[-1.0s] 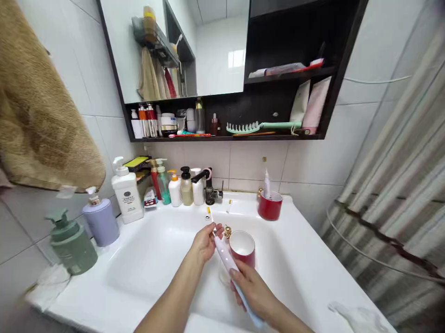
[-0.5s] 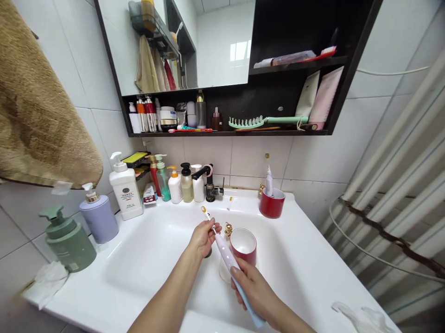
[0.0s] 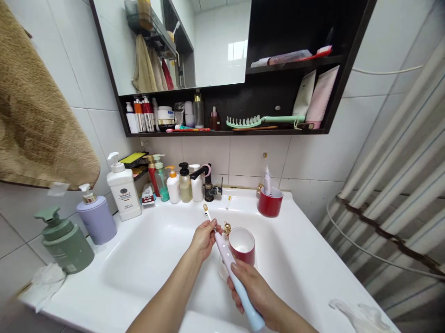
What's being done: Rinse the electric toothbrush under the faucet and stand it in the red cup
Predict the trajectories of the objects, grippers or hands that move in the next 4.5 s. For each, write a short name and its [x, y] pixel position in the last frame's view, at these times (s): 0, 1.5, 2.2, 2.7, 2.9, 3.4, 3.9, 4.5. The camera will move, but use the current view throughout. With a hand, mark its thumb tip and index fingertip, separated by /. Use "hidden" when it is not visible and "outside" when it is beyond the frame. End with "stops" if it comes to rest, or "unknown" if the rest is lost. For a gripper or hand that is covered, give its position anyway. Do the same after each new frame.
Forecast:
pink and blue electric toothbrush: [234, 275] [248, 210] [246, 187] [243, 182] stops
red cup with gold handle: [242, 248] [244, 252] [246, 208] [245, 199] stops
white brush head with yellow bristles: [208, 214] [254, 166] [248, 161] [244, 158] stops
left hand: [217, 220]/[215, 224] [237, 254]/[239, 241] [243, 210]/[245, 207] [243, 197]/[247, 194] [244, 197]/[245, 189] [267, 196]/[241, 159] [226, 178]/[247, 209] [224, 232]/[231, 255]
right hand: [232, 260]/[228, 272] [244, 206]/[242, 205] [242, 189]/[242, 188] [245, 183]/[247, 179] [252, 190]/[252, 183] [263, 194]/[284, 162] [289, 186]/[276, 212] [266, 210]/[266, 219]

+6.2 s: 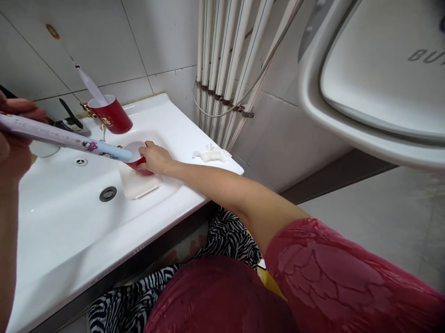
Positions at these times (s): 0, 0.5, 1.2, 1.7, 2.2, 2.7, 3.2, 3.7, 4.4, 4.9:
electric toothbrush with cartoon print: [101, 158] [80, 165] [115, 191] [99, 193] [99, 192] [104, 198] [103, 195] [101, 174] [106, 165] [98, 190]
white brush head with yellow bristles: [19, 126] outside [59, 162] [56, 166] [54, 167] [53, 167] [69, 164] [85, 139] [97, 131] [56, 155]
right hand: [136, 167]/[140, 158] [112, 174]/[116, 163] [117, 193]/[126, 201] [111, 200]/[122, 206] [111, 200]/[120, 203] [106, 199]/[121, 208] [109, 195]/[123, 204] [112, 182]/[122, 190] [116, 174]/[122, 184] [106, 193]/[120, 201]

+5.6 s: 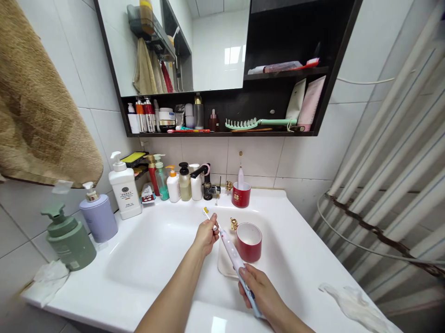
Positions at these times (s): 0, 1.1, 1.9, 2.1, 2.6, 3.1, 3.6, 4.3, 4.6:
electric toothbrush with cartoon print: [237, 265] [235, 263] [239, 272] [238, 271] [240, 271] [256, 210] [262, 207] [273, 183] [269, 182]
red cup with gold handle: [248, 242] [248, 242] [248, 242] [248, 242] [248, 242] [250, 245] [262, 235] [274, 204] [271, 201]
white brush head with yellow bristles: [208, 215] [211, 213] [217, 210] [217, 208] [220, 208] [270, 174] [263, 175] [275, 161] [268, 159]
left hand: [216, 213]/[215, 224] [218, 215]/[223, 221] [224, 216]/[226, 224] [225, 216]/[226, 224] [227, 218]/[232, 225] [247, 249]/[245, 237] [262, 239]/[260, 232] [273, 203]/[271, 197] [246, 194]/[244, 189]
right hand: [239, 265]/[240, 281] [238, 268]/[238, 283] [242, 265]/[232, 272] [242, 266]/[230, 269] [244, 264]/[231, 269] [252, 210]/[251, 212] [259, 211]/[258, 214] [270, 186]/[269, 185] [273, 184]/[272, 182]

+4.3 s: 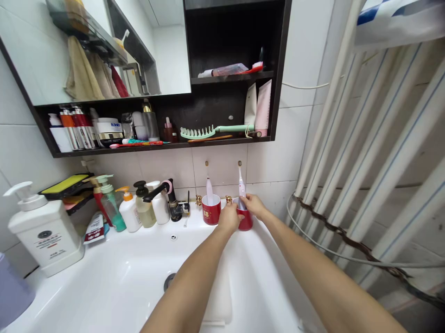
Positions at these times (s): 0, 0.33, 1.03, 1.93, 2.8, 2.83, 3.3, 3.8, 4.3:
pink and blue electric toothbrush: [209, 192] [209, 192] [210, 241] [235, 266] [205, 289] [204, 291] [201, 295] [203, 279] [203, 281]
red cup with gold handle: [211, 210] [215, 210] [217, 275] [217, 265] stops
white brush head with yellow bristles: [207, 168] [207, 168] [200, 209] [222, 203] [172, 227] [172, 227] [173, 243] [195, 213] [196, 212]
left hand: [242, 217]/[240, 210] [214, 210]/[212, 204] [211, 285]/[214, 278] [197, 227]/[198, 222] [176, 238]/[179, 238] [176, 238]/[178, 239] [168, 237]/[171, 236] [202, 224]/[202, 223] [193, 221]/[193, 220]
right hand: [238, 197]/[238, 195] [241, 194]/[241, 192] [202, 247]/[205, 251] [225, 249]/[222, 257] [192, 296]/[193, 303] [191, 296]/[191, 304] [190, 301]/[191, 308] [194, 291]/[190, 285] [196, 291]/[192, 285]

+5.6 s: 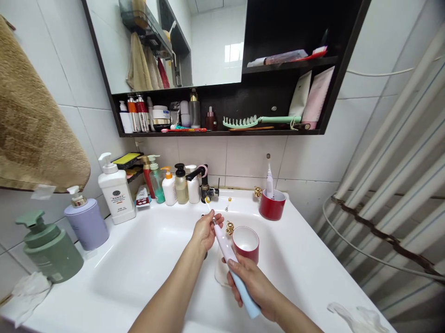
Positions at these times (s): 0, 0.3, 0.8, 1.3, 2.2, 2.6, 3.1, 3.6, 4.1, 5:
pink and blue electric toothbrush: [234, 268] [234, 266] [235, 265] [236, 265] [237, 263] [236, 265] [247, 216] [249, 194] [248, 184] [248, 184]
red cup with gold handle: [246, 245] [246, 245] [246, 245] [246, 245] [246, 245] [246, 245] [247, 252] [251, 219] [250, 203] [249, 204]
white brush head with yellow bristles: [209, 205] [209, 204] [211, 203] [211, 204] [214, 204] [215, 203] [253, 176] [250, 165] [248, 158] [245, 160]
left hand: [214, 210]/[215, 213] [215, 210]/[215, 213] [217, 211]/[218, 215] [218, 211]/[220, 215] [222, 214]/[225, 219] [224, 213]/[225, 219] [241, 260]/[243, 249] [248, 220]/[248, 218] [249, 201]/[250, 202] [285, 204]/[248, 157]
right hand: [229, 256]/[226, 265] [229, 256]/[228, 266] [229, 258]/[229, 264] [230, 258]/[230, 265] [231, 257]/[231, 265] [233, 254]/[227, 260] [244, 217]/[244, 215] [248, 196]/[247, 199] [254, 196]/[254, 187] [276, 201]/[299, 161]

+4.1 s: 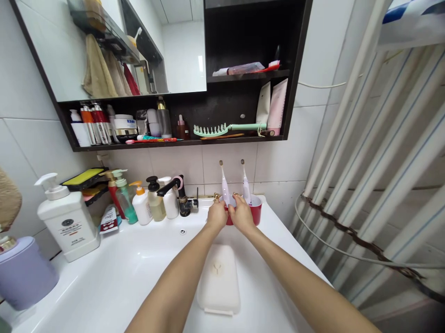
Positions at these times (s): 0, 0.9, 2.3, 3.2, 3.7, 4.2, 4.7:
pink and blue electric toothbrush: [225, 192] [216, 201] stops
electric toothbrush with cartoon print: [246, 191] [246, 191] [263, 209] [229, 241] [193, 254] [198, 262] [198, 276]
red cup with gold handle: [254, 211] [254, 211] [258, 235] [218, 284] [218, 270] stops
white brush head with yellow bristles: [243, 166] [243, 166] [268, 177] [234, 212] [158, 209] [163, 212] [171, 227]
left hand: [227, 211]/[229, 212] [247, 230]/[211, 173] [216, 277]/[216, 282] [228, 252]/[232, 237] [188, 236]/[182, 233] [192, 239]/[189, 239] [183, 237]/[187, 239]
right hand: [231, 205]/[231, 195] [240, 223]/[261, 175] [258, 232]/[261, 232] [220, 277]/[218, 259] [221, 270]/[220, 273] [212, 281]/[209, 259] [203, 293]/[208, 303]

